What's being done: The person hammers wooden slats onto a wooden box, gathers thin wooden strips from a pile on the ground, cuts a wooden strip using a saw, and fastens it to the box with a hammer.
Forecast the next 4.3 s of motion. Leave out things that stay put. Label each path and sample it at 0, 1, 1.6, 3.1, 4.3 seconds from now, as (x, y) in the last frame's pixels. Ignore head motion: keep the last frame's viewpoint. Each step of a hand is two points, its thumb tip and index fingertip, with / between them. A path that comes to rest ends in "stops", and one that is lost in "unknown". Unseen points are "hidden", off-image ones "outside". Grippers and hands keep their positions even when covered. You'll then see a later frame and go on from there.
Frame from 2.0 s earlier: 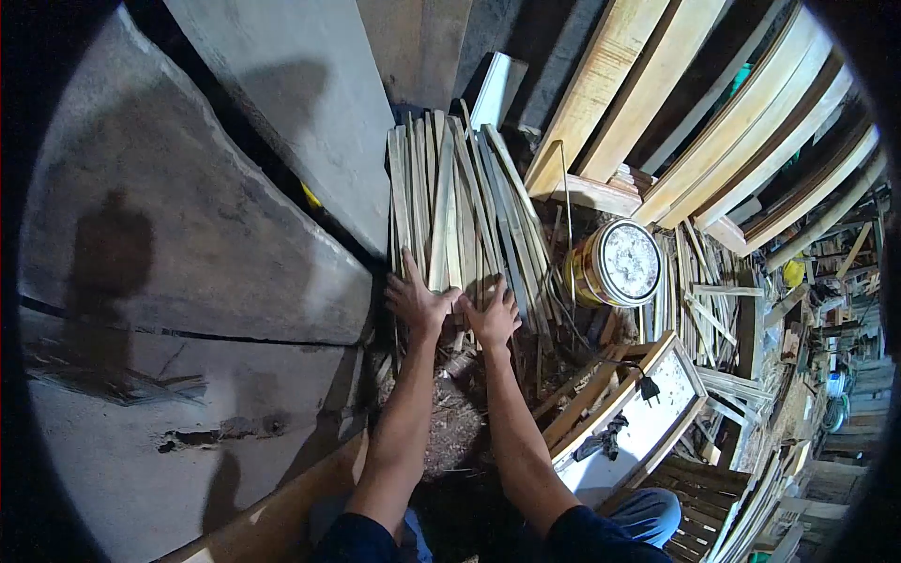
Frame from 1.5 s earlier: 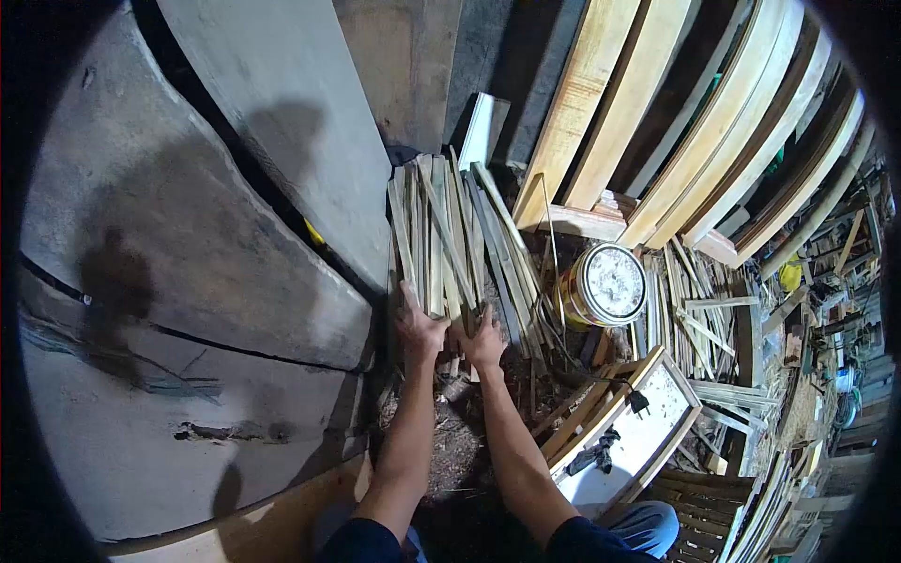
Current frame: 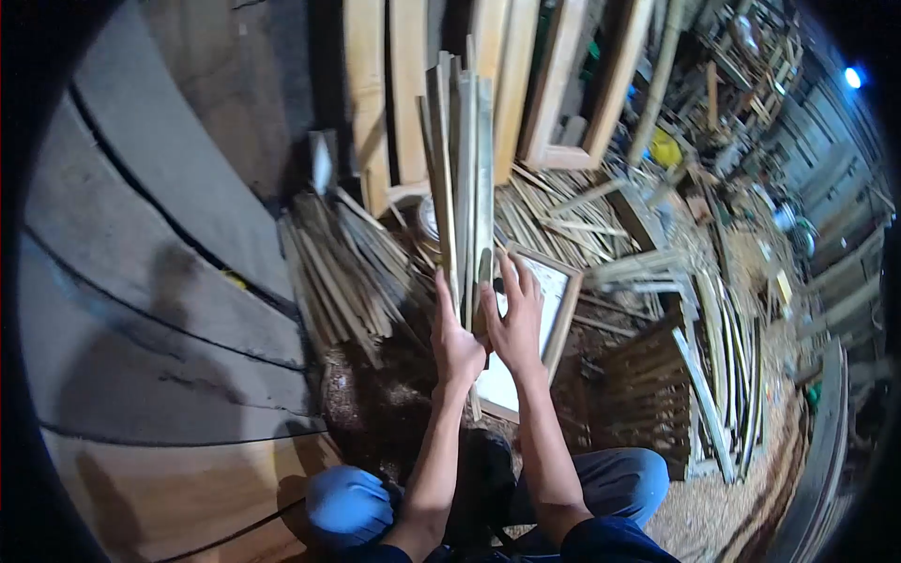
bundle of thin wooden strips: (462, 211) (717, 373) (706, 398) (701, 407) (701, 407)
left hand: (491, 315)/(436, 270) (697, 397)/(744, 382) (690, 427)/(728, 404) (706, 377)/(726, 358) (695, 361)/(711, 356)
right hand: (485, 289)/(504, 253) (757, 416)/(782, 404) (740, 431)/(749, 420) (753, 406)/(755, 404) (753, 419)/(763, 411)

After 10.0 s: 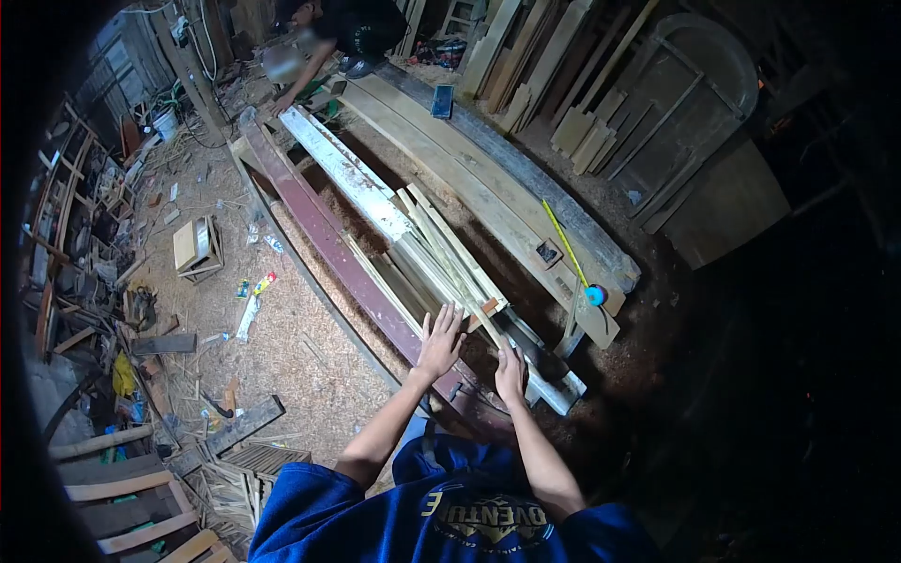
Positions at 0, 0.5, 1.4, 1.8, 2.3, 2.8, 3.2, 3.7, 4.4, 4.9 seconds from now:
thin pale wooden strip: (465, 293) (467, 283) (472, 285) (473, 282) stops
left hand: (463, 336)/(460, 308) (476, 332)/(477, 303) (482, 337)/(490, 301) (481, 332)/(492, 298) (482, 333)/(496, 292) (487, 332)/(499, 292) unknown
right hand: (501, 351)/(503, 334) (501, 347)/(501, 327) (503, 348)/(504, 324) (504, 350)/(503, 325) (518, 342)/(516, 317) stops

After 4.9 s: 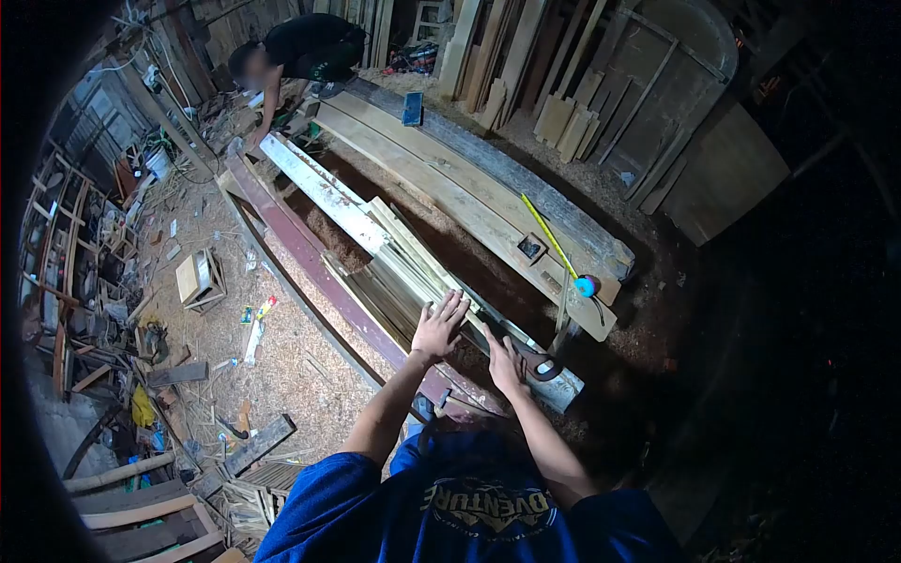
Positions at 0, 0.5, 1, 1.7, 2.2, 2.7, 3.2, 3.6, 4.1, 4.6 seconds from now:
thin pale wooden strip: (439, 283) (438, 279) (437, 278) (442, 296) (407, 345) (402, 372) (459, 472) (491, 520) (505, 525) (499, 480)
right hand: (493, 346)/(485, 322) (483, 343)/(481, 316) (471, 322)/(471, 310) (487, 335)/(488, 328) (481, 373)/(483, 364) (472, 401)/(472, 393) (526, 458)/(526, 454) (547, 495)/(546, 493) (557, 510)/(556, 508) (540, 432)/(535, 424)

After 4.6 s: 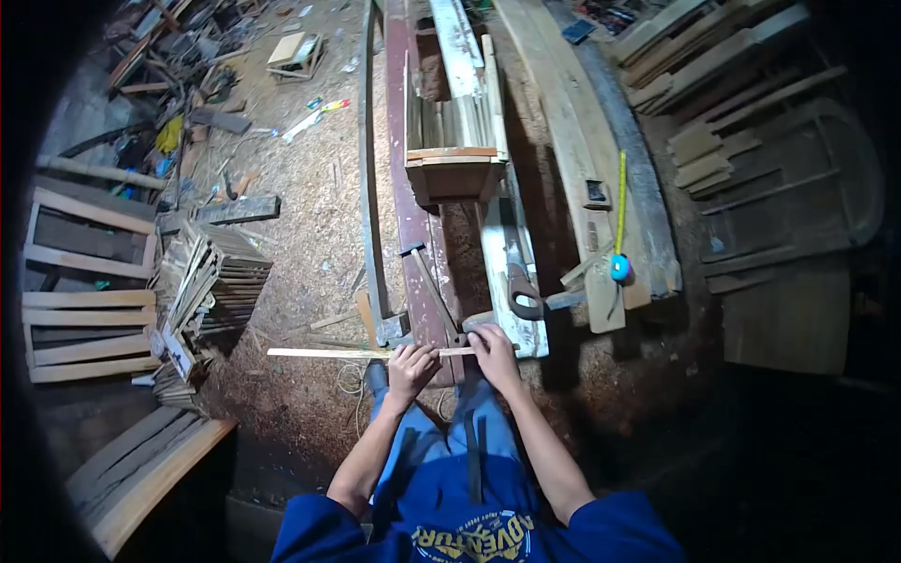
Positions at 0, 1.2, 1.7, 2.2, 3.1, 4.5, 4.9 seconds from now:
thin pale wooden strip: (387, 353) (424, 307) (420, 293) (427, 286) stops
hammer with wooden handle: (436, 296) (505, 229) (495, 219) (493, 230) stops
hand saw with brown handle: (518, 274) (518, 274) (518, 274) (514, 259) (534, 296) (467, 297) (468, 300)
left hand: (439, 362)/(436, 356) (453, 313)/(452, 302) (449, 297)/(448, 288) (452, 292)/(452, 283) (458, 295)/(459, 286) (451, 288)/(447, 281) (450, 293)/(449, 289)
right hand: (469, 340)/(470, 329) (502, 247)/(511, 232) (491, 228)/(502, 212) (507, 302)/(522, 281) (534, 323)/(543, 301) (472, 344)/(483, 327) (473, 347)/(484, 331)

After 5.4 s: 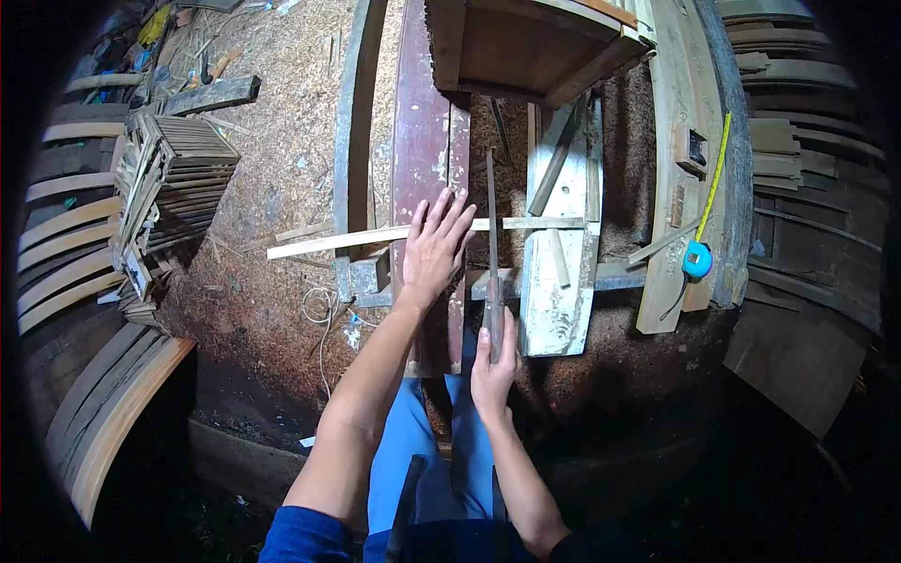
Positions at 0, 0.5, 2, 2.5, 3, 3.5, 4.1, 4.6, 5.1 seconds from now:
right hand: (484, 331)/(506, 308) (484, 342)/(507, 319) (485, 310)/(506, 286) (487, 318)/(502, 290) (494, 319)/(510, 290) (494, 319)/(512, 289) (489, 318)/(509, 288) (484, 327)/(503, 300) (487, 326)/(505, 298)

